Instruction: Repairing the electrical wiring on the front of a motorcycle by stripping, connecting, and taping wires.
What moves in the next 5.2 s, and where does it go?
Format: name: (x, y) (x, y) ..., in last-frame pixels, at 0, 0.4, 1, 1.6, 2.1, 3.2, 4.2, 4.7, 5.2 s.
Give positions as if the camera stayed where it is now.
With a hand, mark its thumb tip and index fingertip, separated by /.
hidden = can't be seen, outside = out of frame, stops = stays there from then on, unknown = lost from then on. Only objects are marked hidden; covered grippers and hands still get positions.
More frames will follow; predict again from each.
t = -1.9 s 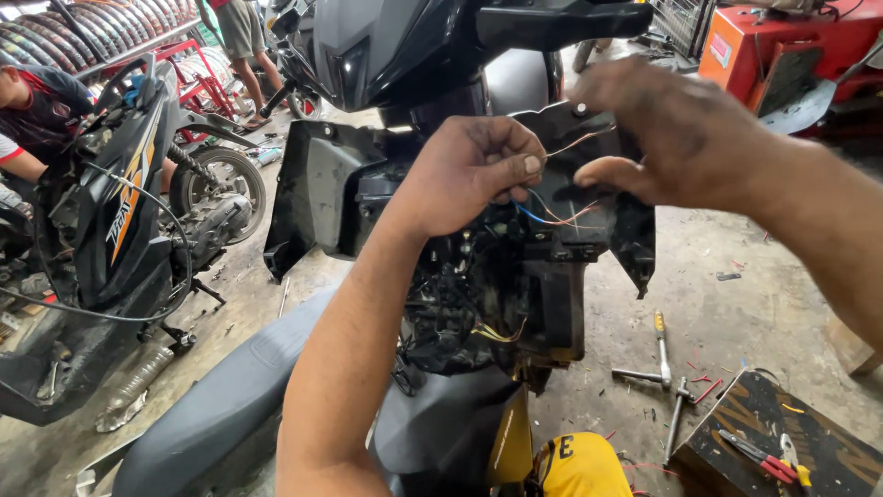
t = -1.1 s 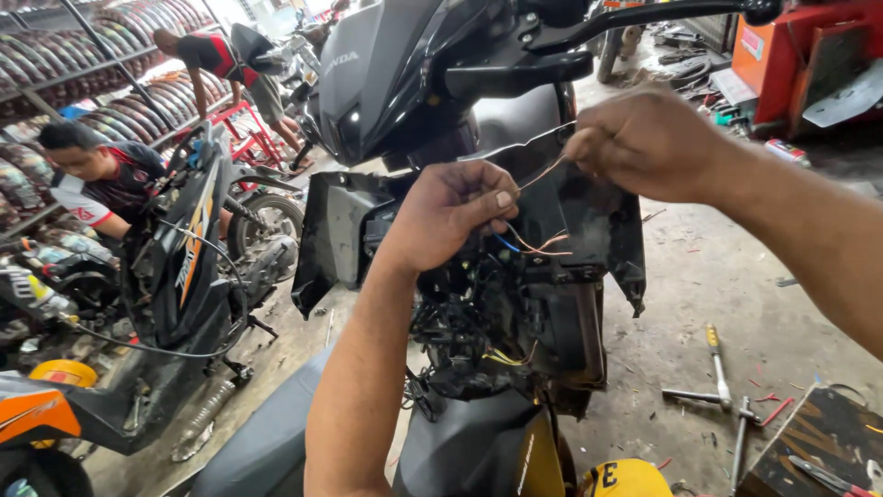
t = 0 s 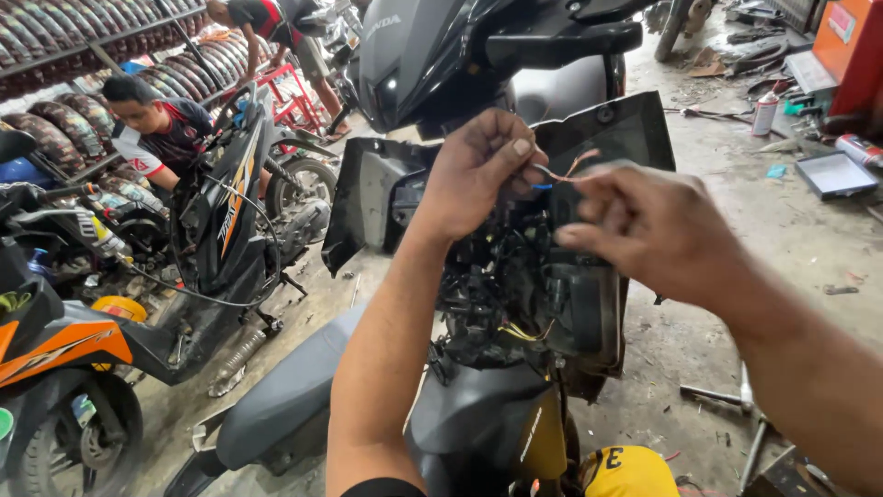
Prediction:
blue and dark wire bundle with stripped copper ends: (552, 173) (538, 172) (579, 169) (573, 172) (571, 171) (562, 169) stops
left hand: (528, 141)/(526, 144) (502, 135)/(513, 125) (566, 182)/(572, 181) (560, 180)/(566, 179) (560, 179)/(562, 176) (556, 178)/(555, 172) (548, 176)/(548, 173) stops
right hand: (567, 242)/(580, 208) (559, 168)/(562, 167) (758, 86)/(700, 118) (590, 140)/(622, 195) (573, 145)/(627, 183) (568, 155)/(581, 184) (565, 171)/(573, 173) (563, 169)/(576, 178) (572, 154)/(596, 169)

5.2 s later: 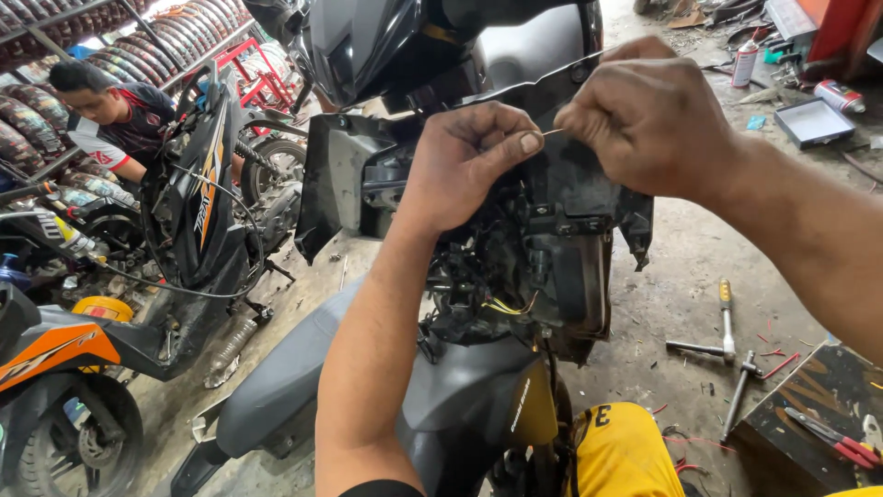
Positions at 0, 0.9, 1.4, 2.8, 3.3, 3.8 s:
blue and dark wire bundle with stripped copper ends: (548, 134) (541, 114) (544, 104) (525, 148) (527, 154) (523, 158)
left hand: (540, 141)/(537, 141) (519, 155)/(510, 96) (517, 126)/(516, 104) (499, 104)/(490, 115) (511, 118)/(500, 123) (513, 122)/(502, 126)
right hand: (559, 111)/(585, 126) (569, 74)/(594, 97) (586, 59)/(607, 96) (583, 64)/(563, 79) (541, 88)/(542, 92) (518, 104)/(504, 98)

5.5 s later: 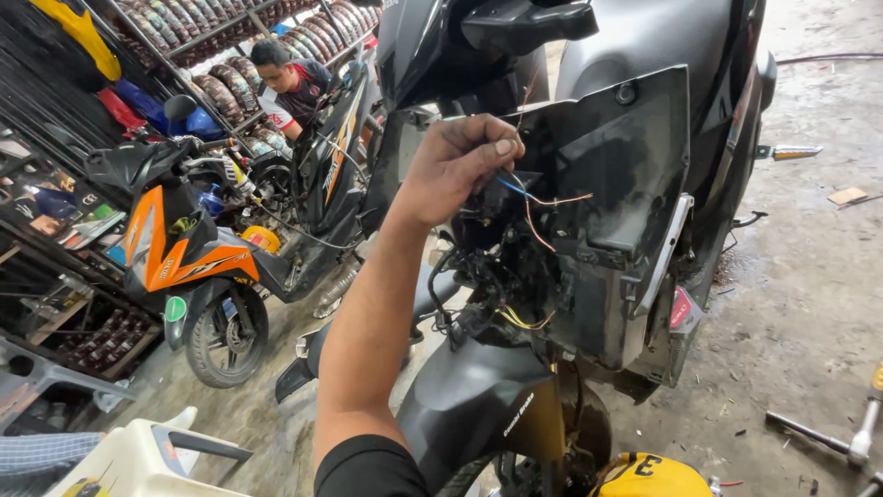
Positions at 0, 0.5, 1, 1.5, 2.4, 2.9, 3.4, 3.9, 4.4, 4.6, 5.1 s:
blue and dark wire bundle with stripped copper ends: (521, 192) (526, 194) (522, 211) (499, 219) (483, 221) (419, 65) (501, 136) (504, 123) (500, 119) (504, 132) (505, 120)
left hand: (513, 143)/(516, 151) (519, 143)/(523, 154) (535, 167)/(538, 168) (549, 186)/(546, 192) (539, 187)/(536, 194) (504, 194)/(503, 210) (518, 203)/(510, 204) (519, 226)/(519, 217) (531, 240)/(529, 232) (531, 232)/(521, 229) (527, 216)/(508, 218)

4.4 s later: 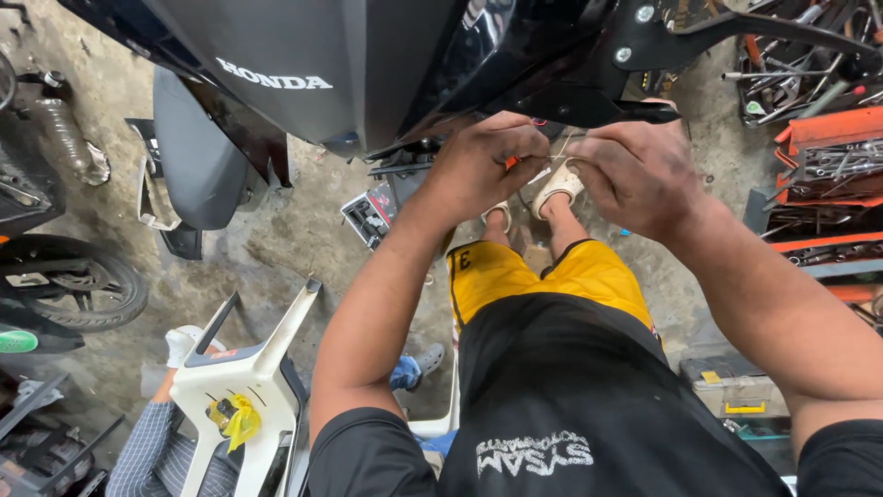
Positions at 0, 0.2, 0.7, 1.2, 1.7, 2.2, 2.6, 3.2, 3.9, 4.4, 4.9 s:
blue and dark wire bundle with stripped copper ends: (557, 157) (556, 157) (562, 156) (573, 145) (582, 150) (586, 149) (564, 168) (552, 180) (574, 155) (574, 155) hidden
left hand: (546, 160)/(545, 159) (545, 157)/(541, 162) (544, 154)/(536, 168) (542, 160)/(543, 164) (535, 163)/(541, 160) (539, 158)/(547, 158) (529, 152)/(528, 149) (519, 152)/(524, 116) (475, 220)/(409, 175) (532, 289)/(495, 266) (550, 202)/(544, 189)
right hand: (576, 160)/(572, 155) (573, 157)/(582, 179) (584, 147)/(597, 183) (592, 145)/(594, 181) (594, 152)/(603, 159) (589, 133)/(600, 151) (549, 182)/(553, 161) (547, 174)/(540, 147) (701, 142)/(726, 78) (681, 269)/(687, 275) (573, 103)/(575, 99)

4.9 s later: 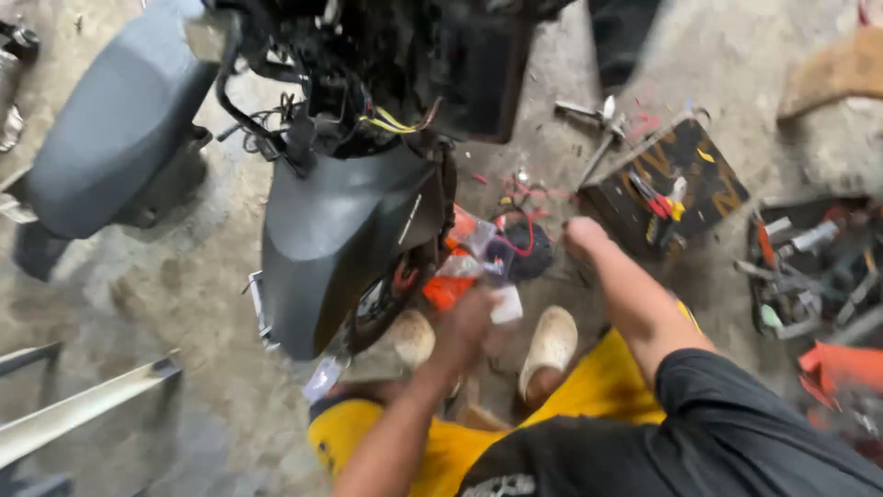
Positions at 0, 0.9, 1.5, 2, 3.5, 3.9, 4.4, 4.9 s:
red-handled wire cutters: (651, 196) (651, 196) (656, 180) (602, 215) (449, 361) (491, 435) (500, 444) (666, 370)
short red wire: hidden hidden hidden (453, 248) (452, 361) (474, 444) (480, 463) (421, 374)
left hand: (511, 326)/(506, 302) (550, 294)/(551, 297) (487, 280)/(496, 281) (437, 277)/(447, 269) (428, 379)/(428, 376) (465, 459)/(457, 451) (486, 484)/(471, 461) (428, 395)/(404, 406)
right hand: (563, 238)/(566, 236) (646, 241)/(627, 230) (641, 193)/(651, 169) (591, 223)/(578, 209) (466, 353)/(463, 339) (493, 423)/(487, 421) (509, 431)/(507, 433) (648, 339)/(664, 334)

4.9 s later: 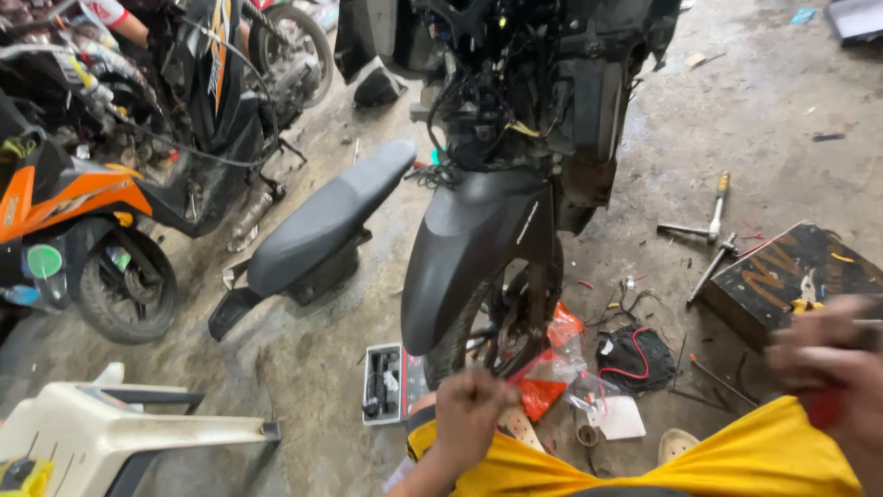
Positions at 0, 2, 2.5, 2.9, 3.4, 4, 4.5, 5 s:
red-handled wire cutters: (825, 387) (776, 290) (590, 341) (650, 387) stops
short red wire: (513, 367) (556, 418) (565, 335) (549, 358) (594, 322) (615, 358) (582, 329) (592, 330)
left hand: (519, 391)/(493, 403) (534, 408)/(529, 421) (557, 343)/(564, 344) (539, 334)/(547, 344) (598, 338)/(594, 346) (627, 336)/(622, 345) (598, 351)/(604, 298) (587, 325)/(579, 333)
right hand: (789, 357)/(809, 347) (719, 261)/(736, 263) (575, 348)/(577, 346) (621, 341)/(613, 293) (619, 331)/(635, 334) (669, 385)/(674, 390) (645, 264)/(637, 279) (627, 334)/(656, 333)

